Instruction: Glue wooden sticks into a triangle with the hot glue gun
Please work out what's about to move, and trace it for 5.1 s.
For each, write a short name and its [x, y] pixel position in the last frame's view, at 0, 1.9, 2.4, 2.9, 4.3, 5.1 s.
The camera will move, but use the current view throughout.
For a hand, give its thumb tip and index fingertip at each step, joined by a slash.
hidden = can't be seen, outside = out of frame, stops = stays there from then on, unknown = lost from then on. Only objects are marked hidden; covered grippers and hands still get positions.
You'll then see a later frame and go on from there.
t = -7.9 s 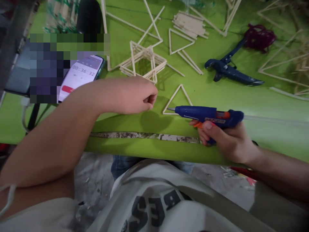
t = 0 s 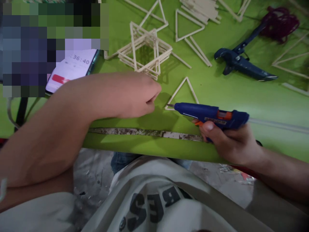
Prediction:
blue hot glue gun: hidden hidden outside [270, 101] [271, 104] [271, 104]
left hand: [146, 105]/[141, 106] [145, 103]/[142, 99] [144, 102]/[142, 97] [146, 104]/[143, 99] [142, 106]/[137, 104] [123, 16]/[123, 32]

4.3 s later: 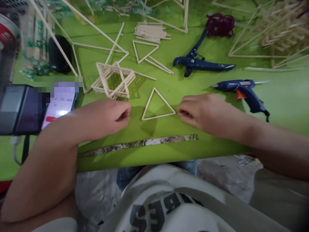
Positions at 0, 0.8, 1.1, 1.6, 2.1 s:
left hand: [125, 122]/[120, 121] [83, 68]/[89, 75] [122, 99]/[113, 86] [117, 94]/[114, 92] [102, 60]/[108, 55]
right hand: [180, 112]/[184, 119] [174, 125]/[177, 128] [175, 117]/[177, 120] [178, 107]/[179, 112] [179, 101]/[183, 106]

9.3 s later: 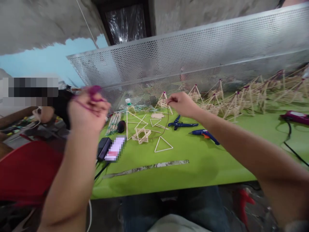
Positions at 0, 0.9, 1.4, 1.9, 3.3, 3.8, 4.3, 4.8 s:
large bundle of magenta yarn: [94, 98] [103, 130] [109, 150] [129, 149] [170, 78] [180, 97] [185, 108] [185, 108]
small tangle of magenta yarn: hidden [155, 108] [138, 197] [145, 183] [207, 162] [199, 161] [199, 160] [178, 128]
right hand: [167, 102]/[169, 105] [160, 111]/[164, 115] [174, 164]/[174, 158] [137, 191]/[143, 187] [207, 155]/[205, 159] [200, 158]/[196, 164] [200, 158]/[197, 163] [176, 126]/[177, 129]

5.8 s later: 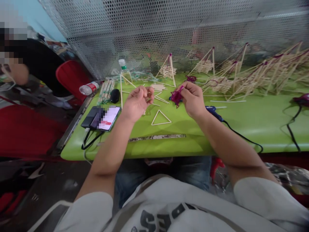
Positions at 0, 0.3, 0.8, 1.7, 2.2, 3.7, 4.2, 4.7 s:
small tangle of magenta yarn: [176, 97] [176, 100] [171, 105] [178, 98] [191, 84] [215, 64] [191, 83] [166, 102]
left hand: [146, 90]/[143, 99] [172, 138]/[175, 135] [176, 116]/[166, 104] [170, 107]/[168, 111] [152, 99]/[146, 105] [36, 87]/[73, 100] [120, 61]/[127, 71] [178, 118]/[171, 111]
right hand: [176, 86]/[179, 93] [175, 90]/[175, 96] [170, 97]/[171, 103] [178, 86]/[182, 92] [196, 77]/[197, 82] [210, 69]/[217, 57] [189, 79]/[198, 74] unknown

